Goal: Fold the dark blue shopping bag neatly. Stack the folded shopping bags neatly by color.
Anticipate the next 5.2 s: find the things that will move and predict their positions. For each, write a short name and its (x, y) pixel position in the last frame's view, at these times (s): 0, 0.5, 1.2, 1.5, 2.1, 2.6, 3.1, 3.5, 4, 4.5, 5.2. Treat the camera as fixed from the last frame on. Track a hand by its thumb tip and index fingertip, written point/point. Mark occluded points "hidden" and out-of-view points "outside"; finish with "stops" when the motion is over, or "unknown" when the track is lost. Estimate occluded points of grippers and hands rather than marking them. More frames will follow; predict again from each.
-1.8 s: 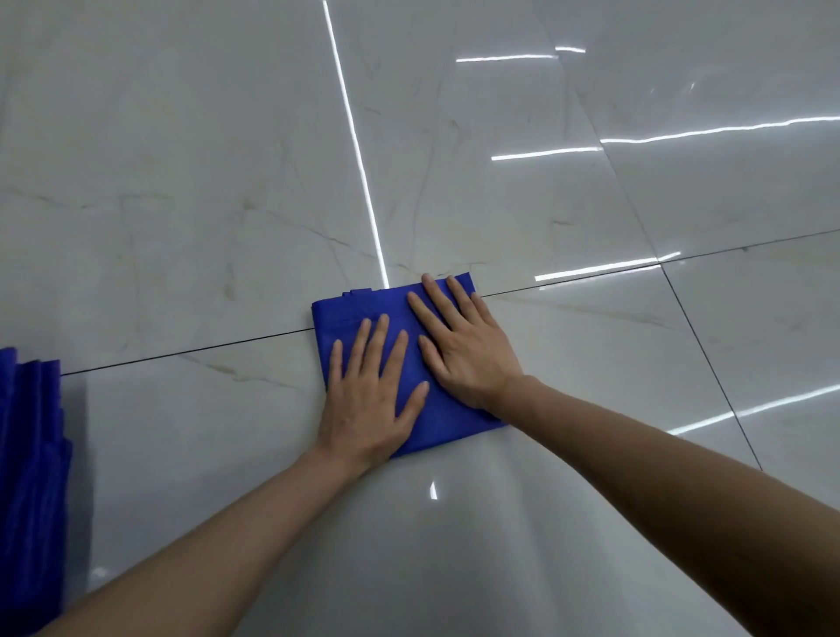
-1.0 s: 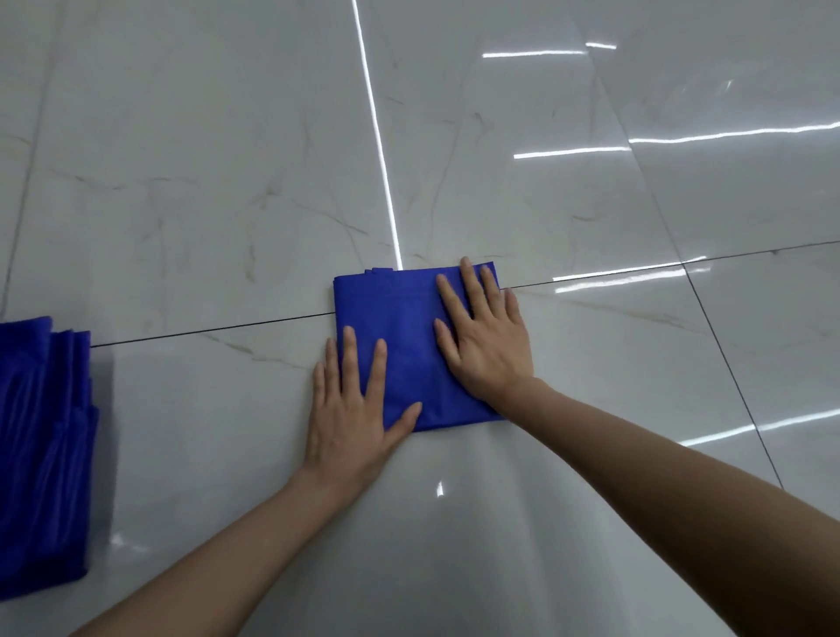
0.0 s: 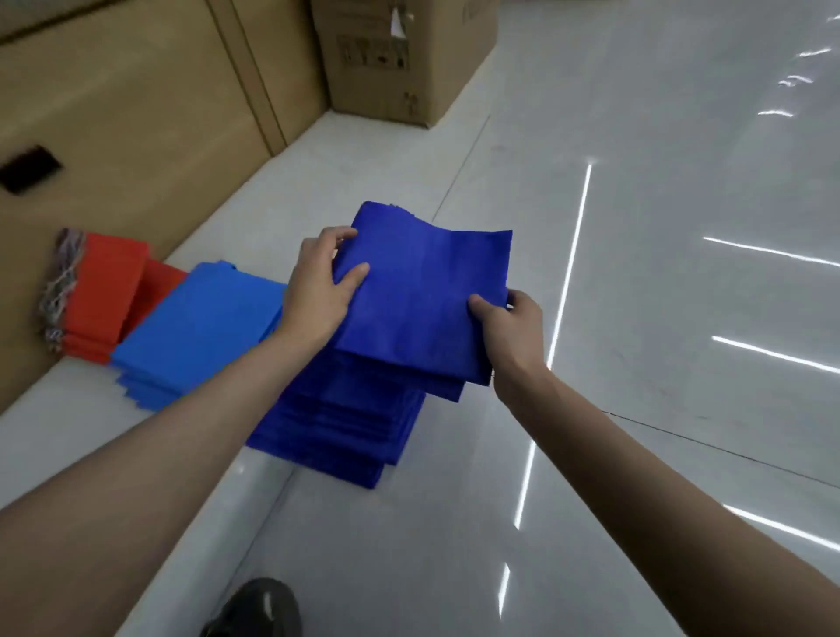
folded dark blue shopping bag: (423, 294) (364, 362) (369, 405) (383, 441) (218, 571) outside outside outside outside outside outside
stack of dark blue bags: (344, 418) (344, 418) (345, 449) (367, 483) (212, 603) (12, 556) outside (19, 459) outside outside outside
left hand: (365, 262)/(357, 236) (330, 371)/(319, 337) (331, 408)/(329, 383) (331, 441)/(300, 408) (129, 601)/(142, 576) outside outside outside (28, 569)/outside (10, 554)/outside (22, 508)/outside
right hand: (475, 300)/(479, 294) (390, 364)/(423, 394) (385, 421)/(396, 421) (408, 469)/(421, 466) (238, 565)/(294, 500) outside/(76, 470) outside (2, 388)/(25, 392) (22, 494)/outside (96, 467)/outside (38, 439)/outside

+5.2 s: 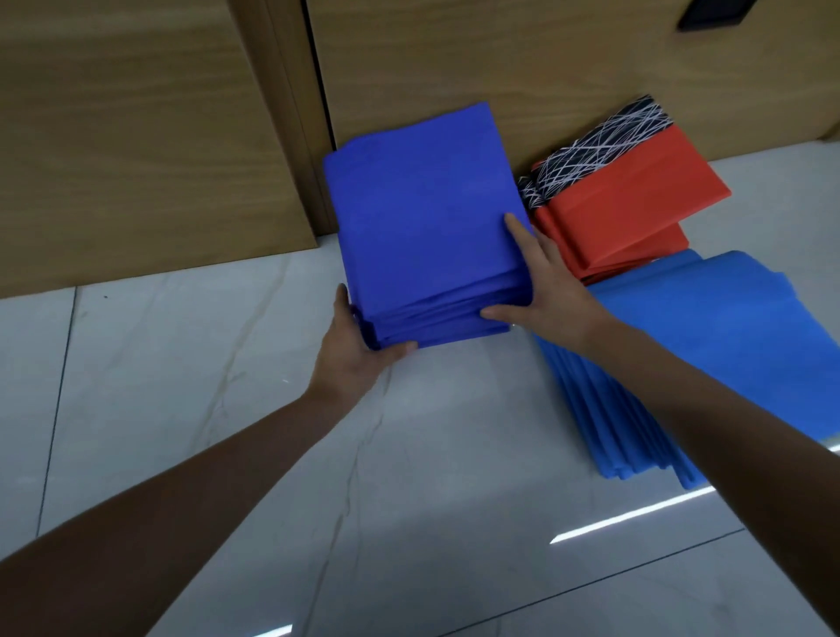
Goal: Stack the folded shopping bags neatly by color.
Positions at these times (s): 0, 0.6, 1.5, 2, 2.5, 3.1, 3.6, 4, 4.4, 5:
stack of dark blue bags: (428, 242) (430, 249) (410, 247) stops
stack of light blue bags: (709, 352) (709, 352) (709, 352) (694, 369) (683, 382) (801, 348) (834, 260) (803, 239) (804, 239) (771, 183)
left hand: (415, 343)/(357, 280) (398, 318)/(386, 229) (635, 304)/(605, 276) (629, 324)/(541, 319) (647, 335)/(584, 357) (732, 302)/(697, 307) (836, 220)/(769, 202) (804, 255)/(679, 208) (792, 259)/(709, 216) (694, 283)/(681, 192)
right hand: (479, 307)/(511, 209) (465, 314)/(528, 224) (742, 260)/(755, 208) (711, 316)/(707, 306) (699, 329)/(693, 321) (830, 306)/(798, 312) (803, 235)/(777, 249) (796, 192)/(813, 189) (751, 348)/(744, 255) (749, 256)/(724, 187)

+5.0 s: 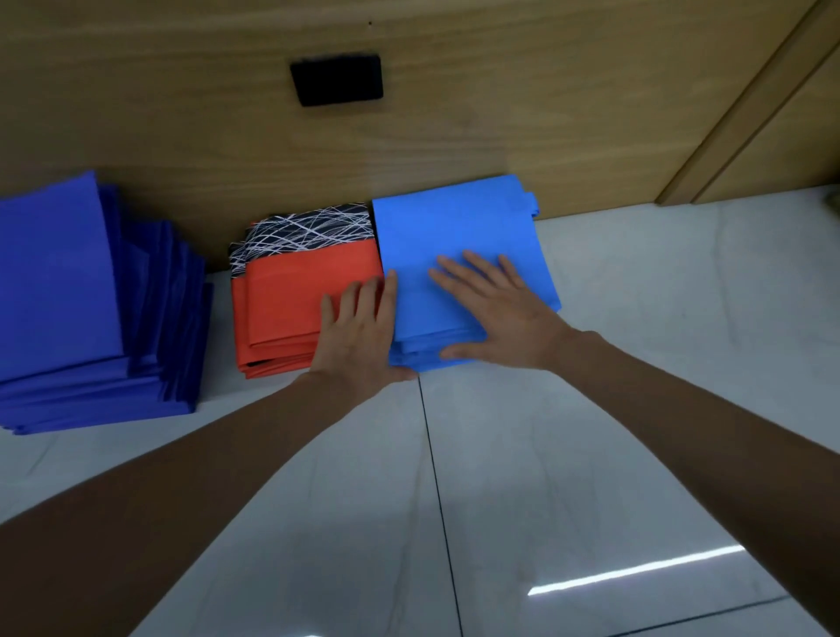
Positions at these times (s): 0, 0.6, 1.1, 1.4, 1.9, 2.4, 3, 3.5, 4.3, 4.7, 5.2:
stack of light blue bags: (462, 269) (445, 268) (452, 267) (455, 265) (420, 271) (448, 272) (450, 272) (458, 270) (476, 267) stops
stack of red bags with patterned trim: (307, 289) (307, 289) (307, 289) (307, 289) (307, 289) (307, 289) (307, 289) (307, 289) (293, 280) (295, 290) (290, 289)
left hand: (414, 371)/(391, 270) (419, 350)/(432, 279) (416, 365)/(439, 276) (426, 361)/(447, 273) (360, 344)/(338, 247) (371, 354)/(340, 330) (394, 311)/(370, 332) (417, 321)/(407, 326) (285, 359)/(234, 274) (276, 374)/(240, 287) (271, 373)/(237, 284)
right hand: (439, 351)/(433, 267) (511, 284)/(506, 289) (504, 353)/(541, 286) (508, 344)/(560, 284) (455, 326)/(447, 269) (461, 345)/(471, 313) (496, 268)/(517, 282) (512, 267)/(535, 263) (307, 319)/(317, 241) (337, 348)/(318, 268) (340, 359)/(312, 274)

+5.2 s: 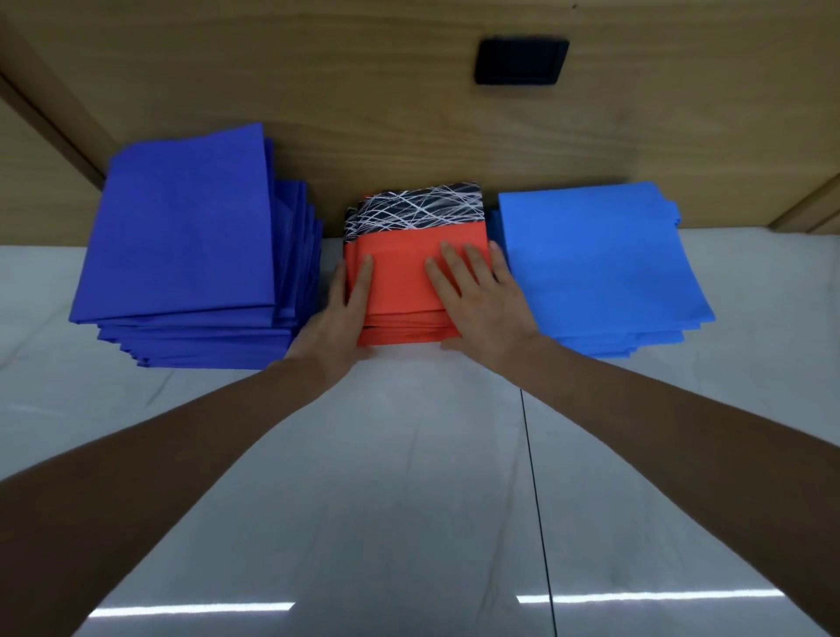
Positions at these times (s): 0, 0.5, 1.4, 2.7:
folded dark blue shopping bag: (180, 226) (180, 226) (180, 226) (211, 236)
stack of dark blue bags: (205, 260) (205, 260) (205, 260) (232, 273)
stack of red bags with patterned trim: (415, 265) (417, 264) (411, 256) (392, 260)
left hand: (378, 344)/(368, 253) (386, 338)/(374, 251) (400, 329)/(358, 237) (157, 366)/(118, 260)
right hand: (445, 340)/(434, 254) (439, 328)/(419, 250) (407, 325)/(432, 224) (273, 371)/(274, 267)

